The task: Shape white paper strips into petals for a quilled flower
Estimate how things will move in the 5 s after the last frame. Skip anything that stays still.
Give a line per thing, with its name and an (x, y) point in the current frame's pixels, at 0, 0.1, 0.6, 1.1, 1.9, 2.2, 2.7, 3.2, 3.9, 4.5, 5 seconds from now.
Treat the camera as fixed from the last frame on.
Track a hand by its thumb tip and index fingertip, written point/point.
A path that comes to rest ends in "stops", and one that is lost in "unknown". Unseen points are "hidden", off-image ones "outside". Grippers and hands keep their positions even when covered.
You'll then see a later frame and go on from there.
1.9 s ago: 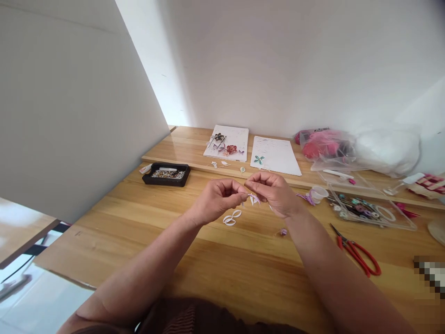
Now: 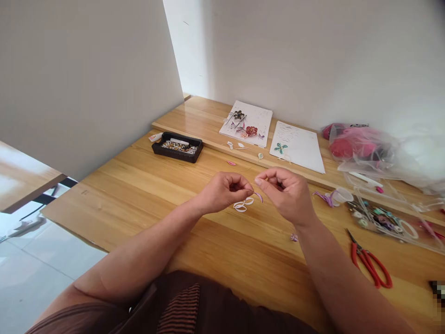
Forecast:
thin white and pink petal strip: (258, 196) (259, 196) (246, 171) (257, 198) (259, 193) (258, 199) (263, 206) stops
left hand: (256, 192)/(249, 194) (256, 193)/(250, 194) (244, 170)/(239, 174) (256, 195)/(249, 196) (259, 192)/(253, 194) (263, 196)/(257, 198) (267, 205)/(261, 205) (266, 202)/(261, 203) (264, 204)/(261, 200) (264, 203)/(260, 200) (265, 207)/(261, 199)
right hand: (257, 180)/(257, 184) (256, 179)/(257, 182) (244, 184)/(249, 190) (261, 187)/(260, 189) (255, 204)/(260, 206) (257, 203)/(260, 207) (262, 210)/(274, 191) (259, 207)/(262, 208) (266, 202)/(266, 206) stops

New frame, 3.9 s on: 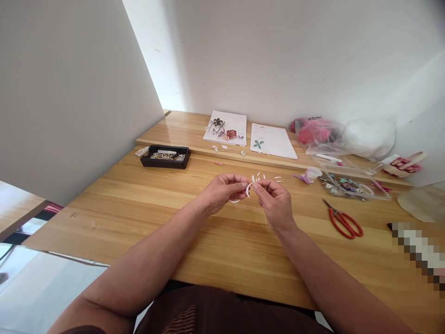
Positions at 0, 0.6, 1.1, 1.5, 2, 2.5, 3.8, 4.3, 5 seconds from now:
left hand: (251, 184)/(249, 184) (251, 185)/(248, 185) (252, 188)/(248, 184) (253, 185)/(248, 188) (253, 185)/(245, 189) (246, 177)/(241, 182) (252, 184)/(246, 186) (251, 184)/(244, 189) (245, 178)/(240, 182)
right hand: (253, 184)/(254, 188) (253, 184)/(254, 189) (253, 184)/(254, 189) (253, 184)/(254, 191) (251, 184)/(252, 189) (247, 187)/(248, 190) (252, 183)/(252, 187) (251, 183)/(252, 188) (244, 190)/(242, 188)

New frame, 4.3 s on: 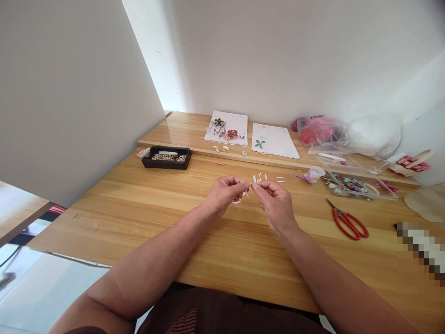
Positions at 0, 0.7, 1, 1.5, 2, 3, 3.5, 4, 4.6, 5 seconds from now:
thin white and pink petal strip: (249, 189) (244, 186) (247, 185) (251, 192) (254, 196) (254, 195) (241, 190) (253, 196) (246, 180) (254, 193)
left hand: (253, 184)/(246, 189) (247, 179)/(241, 183) (249, 181)/(243, 187) (252, 191)/(246, 195) (256, 195)/(250, 197) (255, 194)/(250, 196) (246, 179)/(240, 183) (253, 194)/(248, 197) (245, 179)/(239, 181) (253, 191)/(247, 193)
right hand: (253, 183)/(254, 189) (245, 190)/(243, 189) (253, 184)/(250, 181) (256, 187)/(255, 186) (253, 187)/(254, 188) (256, 184)/(257, 185) (241, 194)/(242, 197) (258, 184)/(256, 186) (245, 192)/(248, 197) (260, 183)/(258, 186)

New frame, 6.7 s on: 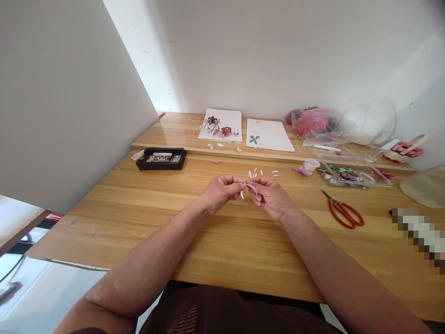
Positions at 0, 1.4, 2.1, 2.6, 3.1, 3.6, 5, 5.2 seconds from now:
thin white and pink petal strip: (248, 186) (239, 181) (250, 188) (241, 179) (251, 195) (246, 182) (242, 178) (242, 179)
left hand: (250, 186)/(244, 188) (238, 180)/(235, 181) (248, 187)/(242, 189) (237, 179)/(235, 180) (248, 195)/(245, 196) (245, 179)/(241, 184) (242, 177)/(234, 181) (242, 178)/(235, 181)
right hand: (246, 184)/(248, 185) (236, 192)/(239, 197) (245, 185)/(250, 189) (237, 189)/(242, 195) (249, 183)/(253, 188) (244, 187)/(248, 187) (245, 184)/(243, 178) (247, 183)/(241, 179)

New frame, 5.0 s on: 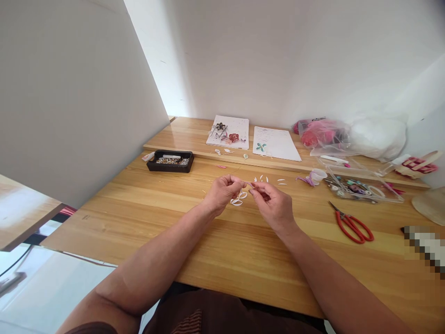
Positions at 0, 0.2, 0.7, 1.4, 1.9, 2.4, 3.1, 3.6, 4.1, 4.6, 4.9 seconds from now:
thin white and pink petal strip: (249, 185) (249, 186) (247, 190) (247, 188) (257, 200) (253, 190) (245, 181) (251, 192) stops
left hand: (249, 184)/(241, 187) (250, 185)/(242, 187) (251, 185)/(244, 188) (248, 187)/(242, 187) (255, 198)/(249, 199) (252, 185)/(247, 189) (244, 178)/(244, 182) (253, 188)/(252, 190) (253, 187)/(252, 190) (252, 188)/(250, 190) (252, 191)/(251, 188)
right hand: (251, 190)/(249, 184) (253, 190)/(248, 186) (249, 198)/(251, 177) (252, 196)/(249, 197) (254, 189)/(256, 191) (248, 193)/(253, 197) (266, 189)/(265, 176) (251, 190)/(253, 184) (250, 190)/(252, 191) (253, 187)/(254, 191) (254, 186)/(255, 189)

